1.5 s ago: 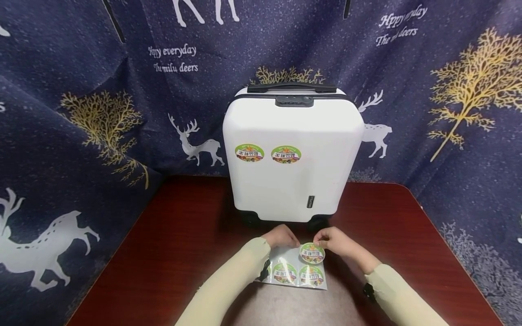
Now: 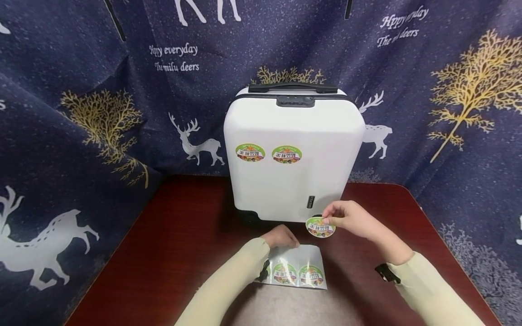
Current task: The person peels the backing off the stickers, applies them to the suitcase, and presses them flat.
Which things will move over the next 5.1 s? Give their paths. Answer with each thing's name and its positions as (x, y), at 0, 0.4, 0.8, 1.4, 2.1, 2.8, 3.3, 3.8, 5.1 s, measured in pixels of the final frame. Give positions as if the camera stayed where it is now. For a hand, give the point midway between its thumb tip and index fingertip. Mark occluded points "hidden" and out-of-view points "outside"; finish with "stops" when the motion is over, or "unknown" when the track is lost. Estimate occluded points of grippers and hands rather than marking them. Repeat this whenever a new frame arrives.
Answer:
oval green sticker: (321, 226) (324, 220) (327, 211) (329, 195) (333, 176) (332, 169) (331, 164) (331, 162) (330, 159)
right hand: (322, 221) (327, 214) (329, 205) (333, 190) (339, 169) (339, 161) (337, 156) (335, 154) (335, 150)

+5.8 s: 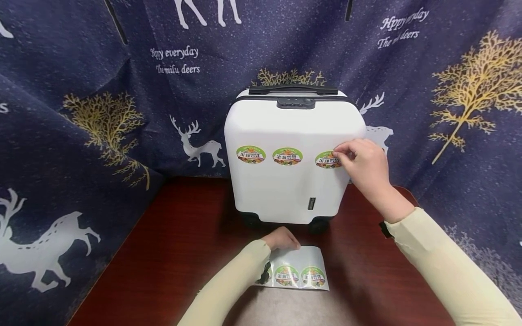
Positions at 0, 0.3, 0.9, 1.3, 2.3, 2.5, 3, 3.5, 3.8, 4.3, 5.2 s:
right hand: (337, 151) (336, 150) (337, 152) (339, 151) (341, 154) (341, 155) (343, 168) (338, 193) (330, 213) (324, 240) (330, 253)

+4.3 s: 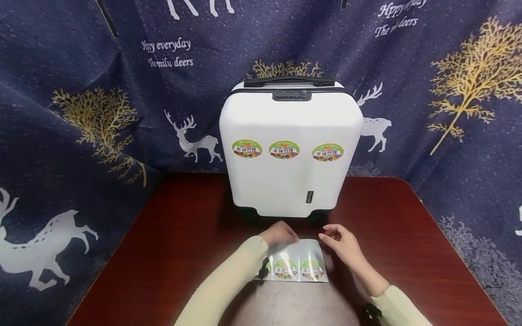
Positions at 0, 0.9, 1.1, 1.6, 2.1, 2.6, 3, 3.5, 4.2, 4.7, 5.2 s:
white sticker backing sheet: (292, 260) (289, 260) (287, 258) (289, 252) (297, 253) (296, 256) (288, 263) (290, 253) (290, 244) (292, 247) (290, 254)
oval green sticker: (312, 270) (313, 267) (313, 260) (316, 246) (321, 238) (317, 234) (305, 235) (300, 224) (283, 214) (277, 221) (269, 233)
left hand: (297, 242) (295, 239) (293, 234) (291, 224) (291, 225) (288, 212) (296, 218) (288, 214) (266, 212) (261, 225) (261, 226)
right hand: (323, 233) (329, 247) (329, 248) (321, 258) (325, 249) (322, 242) (312, 241) (307, 244) (314, 254) (316, 246) (312, 246)

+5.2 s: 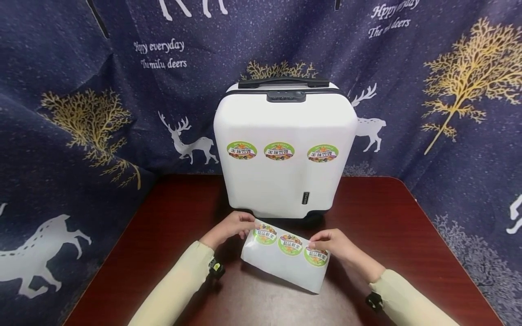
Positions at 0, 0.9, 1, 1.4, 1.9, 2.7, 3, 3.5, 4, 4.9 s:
oval green sticker: (265, 235) (256, 238) (256, 239) (255, 243) stops
left hand: (257, 228) (250, 234) (249, 235) (248, 239) stops
right hand: (308, 247) (311, 248) (311, 247) (312, 247) (310, 246) (310, 244) (307, 239) (283, 242) (268, 239) (255, 238)

